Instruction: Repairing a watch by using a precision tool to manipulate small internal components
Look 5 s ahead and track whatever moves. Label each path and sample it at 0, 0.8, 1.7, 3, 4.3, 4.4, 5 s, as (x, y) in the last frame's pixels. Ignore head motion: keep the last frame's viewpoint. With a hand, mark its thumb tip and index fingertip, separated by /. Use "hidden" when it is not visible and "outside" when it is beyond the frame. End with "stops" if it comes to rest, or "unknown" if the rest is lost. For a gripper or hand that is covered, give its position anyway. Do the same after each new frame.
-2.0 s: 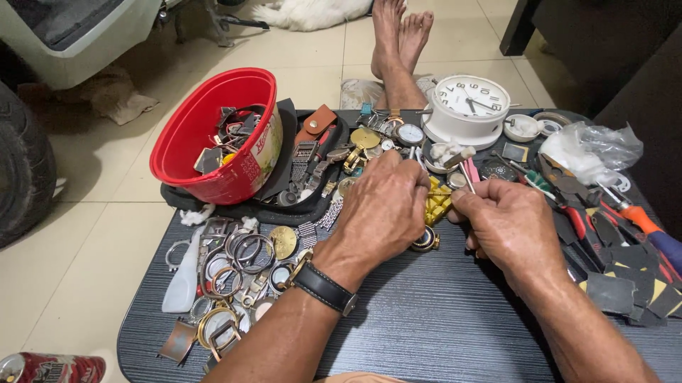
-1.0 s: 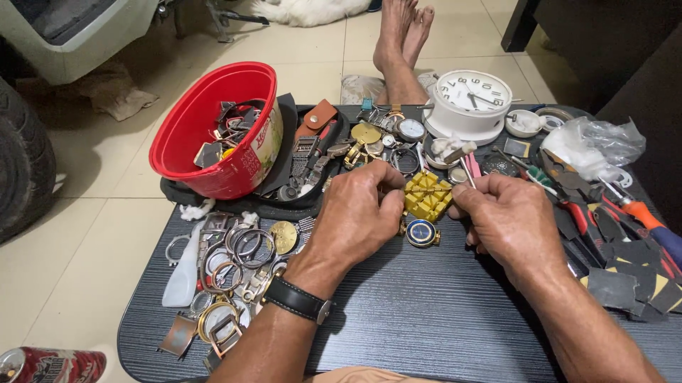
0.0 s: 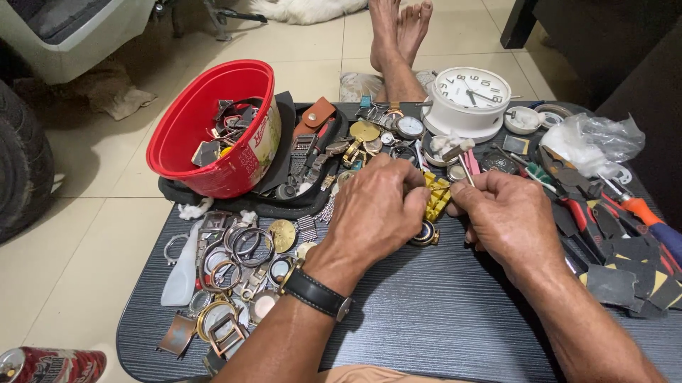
left hand: (418, 192)/(414, 195) (412, 179)/(409, 189) (403, 176)/(403, 178) (426, 181)/(416, 193) (418, 189)/(419, 192) stops

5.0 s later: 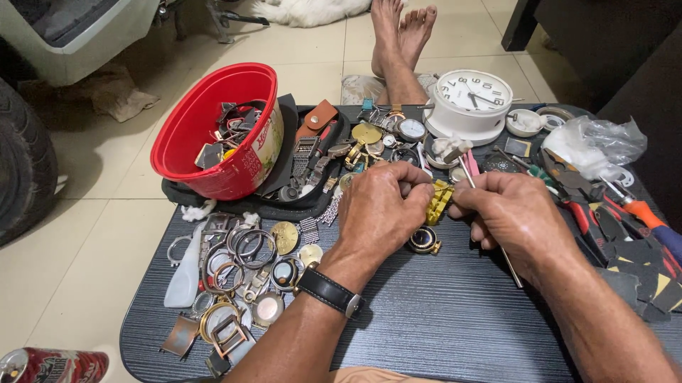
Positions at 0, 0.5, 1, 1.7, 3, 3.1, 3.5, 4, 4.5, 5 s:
left hand: (424, 190)/(424, 193) (425, 190)/(425, 192) (425, 187)/(423, 190) (447, 185)/(448, 176) (431, 182)/(430, 180) (430, 180)/(432, 180) (431, 186)/(429, 185) (434, 190)/(432, 190) (433, 187)/(432, 189) (420, 182)/(427, 167)
right hand: (460, 194)/(459, 207) (461, 196)/(457, 201) (467, 178)/(462, 196) (476, 170)/(464, 181) (465, 183)/(463, 200) (469, 179)/(464, 200) (468, 184)/(463, 201) (469, 186)/(463, 203) (468, 185)/(462, 202) (461, 195)/(462, 207)

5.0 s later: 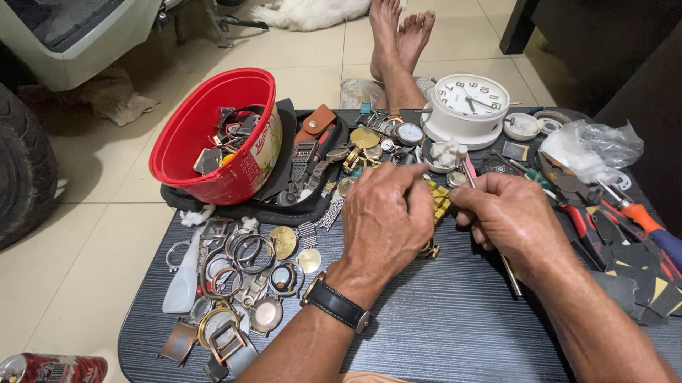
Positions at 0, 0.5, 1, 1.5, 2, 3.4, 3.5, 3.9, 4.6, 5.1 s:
thin steel pin punch: hidden hidden (421, 149) (419, 160) (422, 168) (422, 171) (422, 170) (419, 169) (423, 171) (429, 172)
left hand: (418, 185)/(425, 170) (402, 175)/(411, 141) (409, 169)/(418, 142) (426, 173)/(422, 169) (427, 184)/(423, 173) (427, 186)/(425, 178) (427, 186)/(424, 178) (424, 185)/(422, 176) (427, 187)/(425, 176) (429, 185)/(427, 173)
right hand: (459, 198)/(460, 211) (458, 193)/(458, 207) (449, 194)/(459, 210) (457, 189)/(457, 207) (458, 188)/(459, 206) (455, 192)/(457, 209) (447, 191)/(455, 210) (448, 195)/(454, 209) stops

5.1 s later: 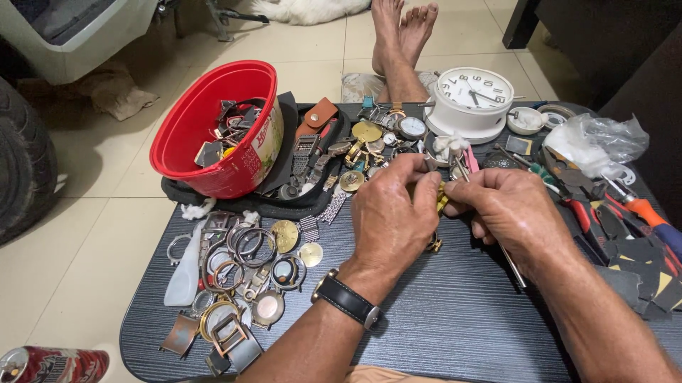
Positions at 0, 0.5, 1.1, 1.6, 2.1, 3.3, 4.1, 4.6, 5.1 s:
small metal watchmaker's hammer: (465, 173) (480, 152) (507, 129) (482, 143) (477, 167) (497, 147) (478, 168) (481, 164) (469, 172)
thin steel pin punch: (430, 166) (443, 168) (446, 170) (446, 167) (447, 167) (446, 175) hidden hidden (423, 174)
left hand: (431, 179)/(429, 167) (442, 178)/(440, 174) (443, 179)/(443, 174) (441, 177)/(443, 172) (440, 180)/(443, 175) (441, 185)/(442, 181) (445, 201)/(438, 169) (436, 182)/(432, 179) (431, 186)/(436, 174)
right hand: (453, 189)/(457, 204) (495, 167)/(487, 165) (521, 147)/(513, 147) (499, 162)/(495, 153) (494, 178)/(489, 173) (500, 166)/(493, 166) (464, 179)/(458, 197) (466, 172)/(460, 175) (453, 184)/(445, 181)

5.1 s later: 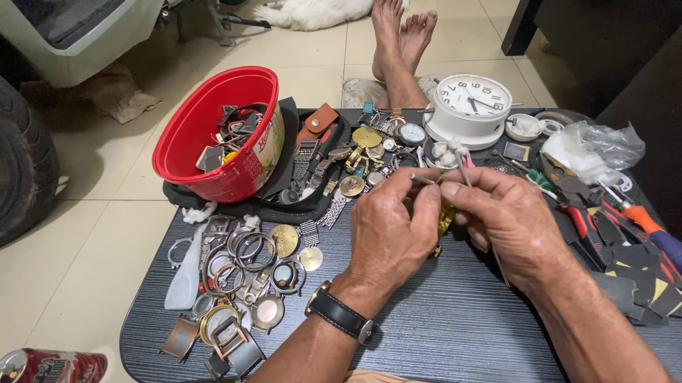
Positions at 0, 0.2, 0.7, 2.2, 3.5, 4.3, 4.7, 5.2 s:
small metal watchmaker's hammer: (467, 178) (465, 178) (456, 178) (478, 210) (493, 183) (503, 197) (502, 198) (492, 208)
yellow slotted watch band holder: (445, 215) (440, 212) (429, 207) (432, 174) (462, 198) (465, 218) (463, 218) (451, 224)
gold watch with blue dial: (435, 250) (435, 250) (435, 250) (435, 250) (435, 250) (414, 210) (405, 193) (384, 173)
thin steel pin punch: (422, 180) (413, 173) (390, 167) hidden hidden hidden hidden hidden
left hand: (430, 191)/(435, 180) (426, 182)/(424, 181) (403, 174)/(404, 170) (429, 185)/(412, 148) (391, 161)/(393, 139) (406, 226)/(389, 220) (394, 199)/(394, 217) (369, 179)/(375, 197)
right hand: (452, 190)/(443, 186) (451, 194)/(446, 198) (438, 193)/(435, 193) (461, 169)/(441, 200) (475, 188)/(465, 169) (465, 238)/(476, 194) (462, 236)/(474, 194) (457, 261)/(475, 208)

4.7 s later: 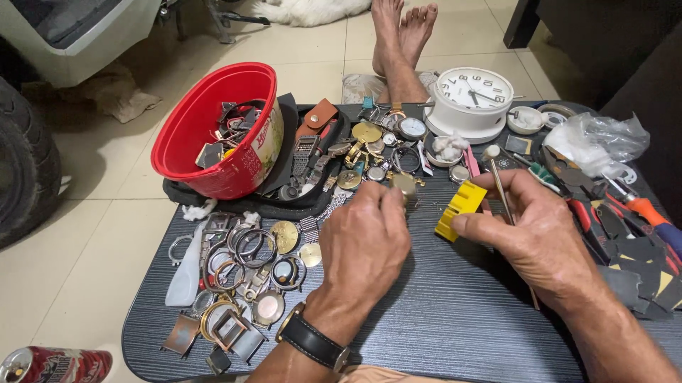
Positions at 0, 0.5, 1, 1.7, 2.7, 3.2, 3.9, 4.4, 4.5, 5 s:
small metal watchmaker's hammer: (502, 191) (492, 201) (491, 185) (506, 174) (469, 182) (482, 171) (474, 169) (469, 170) stops
yellow slotted watch band holder: (460, 211) (449, 216) (420, 208) stops
gold watch with blue dial: (403, 187) (381, 166) (392, 167) (447, 194) (424, 201) (415, 186) (408, 183) (404, 190) stops
left hand: (392, 194)/(393, 212) (367, 174)/(373, 192) (382, 179)/(390, 190) (459, 214)/(434, 231) (420, 172)/(411, 179) (418, 186)/(406, 200) (404, 187)/(398, 185) (401, 199)/(391, 190) (400, 197)/(392, 194) (388, 193)/(386, 199)
right hand: (462, 230)/(473, 187) (457, 256)/(475, 202) (445, 201)/(454, 182) (470, 180)/(464, 169) (457, 202)/(449, 220) (456, 179)/(445, 179) (447, 182)/(436, 179) (446, 181)/(435, 187) (445, 181)/(441, 195) (441, 188)/(435, 195)

